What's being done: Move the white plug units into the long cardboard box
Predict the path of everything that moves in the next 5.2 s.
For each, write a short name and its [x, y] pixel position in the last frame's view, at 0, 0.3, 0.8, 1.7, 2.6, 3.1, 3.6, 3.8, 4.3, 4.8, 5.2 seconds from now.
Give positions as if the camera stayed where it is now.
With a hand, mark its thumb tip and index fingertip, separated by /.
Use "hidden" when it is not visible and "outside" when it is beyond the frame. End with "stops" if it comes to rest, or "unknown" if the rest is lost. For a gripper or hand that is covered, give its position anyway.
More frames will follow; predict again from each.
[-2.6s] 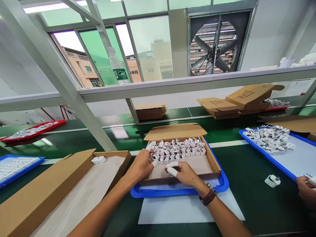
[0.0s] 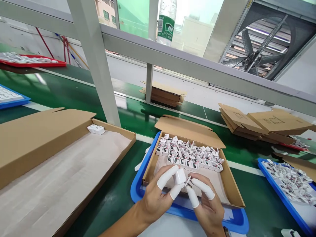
white plug unit: [181, 178] [183, 180] [184, 179] [186, 184] [186, 184] [185, 182] [189, 181] [189, 181] [187, 180] stops
left hand: [177, 183]/[180, 168] [179, 180]/[184, 174] [182, 182]/[185, 173] [183, 189]/[192, 182] [184, 189]/[186, 178] unknown
right hand: [192, 191]/[193, 181] [190, 190]/[192, 182] [192, 189]/[192, 180] [188, 193]/[187, 176] [189, 192]/[187, 176] [184, 196]/[182, 176] [188, 191]/[186, 172] [192, 188]/[187, 173] [194, 185]/[187, 171] [189, 189]/[186, 174] [188, 188]/[185, 176]

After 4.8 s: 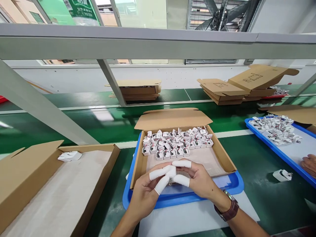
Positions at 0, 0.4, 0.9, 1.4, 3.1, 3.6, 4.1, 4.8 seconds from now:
white plug unit: [171, 172] [171, 175] [170, 172] [167, 172] [51, 168] [66, 162] [79, 157] [81, 155]
left hand: [171, 180]/[173, 170] [168, 181]/[172, 173] [169, 176]/[170, 166] [172, 177]/[167, 161] [57, 164]/[51, 162] unknown
right hand: [175, 180]/[171, 165] [174, 179]/[170, 168] [175, 179]/[170, 161] [176, 173]/[171, 162] [180, 174]/[175, 166] [179, 175]/[173, 166] [181, 176]/[174, 167] [180, 172]/[173, 169]

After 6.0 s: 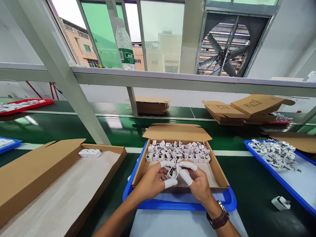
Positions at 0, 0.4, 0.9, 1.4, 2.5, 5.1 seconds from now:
white plug unit: [173, 173] [169, 173] [166, 174] [167, 176] [170, 176] [78, 157]
left hand: [179, 185]/[177, 169] [172, 177]/[169, 171] [167, 176]/[169, 169] [167, 178]/[169, 170] [167, 176]/[170, 170] [87, 143]/[87, 146]
right hand: [180, 172]/[178, 166] [177, 178]/[173, 171] [176, 180]/[169, 171] [173, 182]/[168, 169] [174, 178]/[171, 166] [171, 182]/[169, 178]

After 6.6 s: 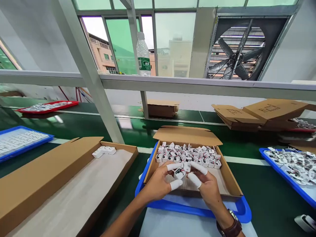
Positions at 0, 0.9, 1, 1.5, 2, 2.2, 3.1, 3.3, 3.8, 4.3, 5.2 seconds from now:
white plug unit: [181, 173] [171, 175] [172, 175] [174, 175] [175, 175] [176, 175] [177, 175] [175, 174] [171, 165] [129, 160] [179, 180]
left hand: [181, 183]/[184, 166] [174, 178]/[175, 174] [175, 178]/[175, 174] [176, 182]/[178, 171] [174, 181]/[177, 173] [175, 182]/[179, 173] [178, 184]/[181, 171] [179, 183]/[180, 170] [172, 167]/[172, 161] [133, 168]/[129, 154] [180, 188]/[180, 174]
right hand: [189, 174]/[187, 164] [179, 191]/[173, 180] [179, 191]/[172, 181] [182, 186]/[176, 175] [181, 184]/[179, 170] [181, 183]/[177, 171] [180, 180]/[181, 168] [181, 179]/[180, 168] [184, 175]/[181, 170] [182, 181]/[180, 173] [181, 185]/[178, 172]

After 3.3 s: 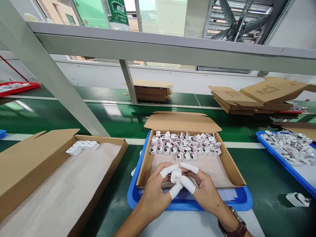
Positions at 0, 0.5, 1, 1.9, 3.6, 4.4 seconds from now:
white plug unit: [176, 176] [169, 166] [109, 165] [179, 181] [180, 175] [179, 175]
left hand: [181, 183]/[180, 167] [171, 167]/[171, 157] [117, 177]/[109, 156] [183, 190]/[182, 173] unknown
right hand: [182, 178]/[180, 164] [187, 174]/[181, 165] [184, 181]/[180, 169] [183, 186]/[179, 169] [179, 183]/[177, 167] [182, 180]/[180, 166]

